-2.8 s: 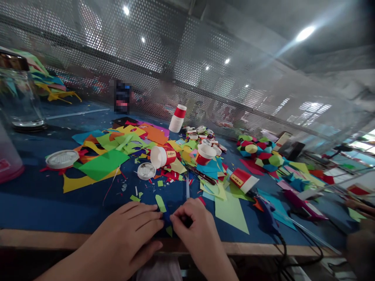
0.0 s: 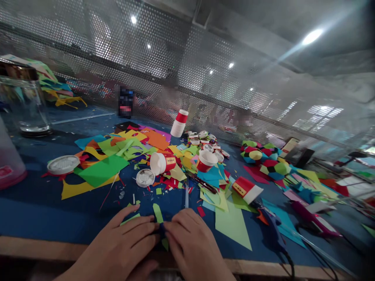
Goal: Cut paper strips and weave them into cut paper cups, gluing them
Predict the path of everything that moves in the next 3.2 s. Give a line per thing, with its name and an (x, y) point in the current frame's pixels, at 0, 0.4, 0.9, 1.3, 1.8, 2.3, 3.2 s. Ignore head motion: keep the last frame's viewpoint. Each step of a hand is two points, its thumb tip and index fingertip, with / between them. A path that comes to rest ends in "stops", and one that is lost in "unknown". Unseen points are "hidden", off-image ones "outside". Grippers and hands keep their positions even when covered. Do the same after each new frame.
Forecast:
left hand: (161, 254)/(161, 242) (162, 253)/(161, 244) (160, 251)/(161, 239) (164, 251)/(162, 240) (164, 253)/(162, 237) (160, 248)/(167, 240) (145, 235)/(156, 237)
right hand: (172, 230)/(163, 231) (171, 220)/(166, 223) (176, 234)/(172, 248) (176, 237)/(173, 251) (226, 233)/(224, 213) (181, 245)/(165, 224) (161, 243)/(165, 225)

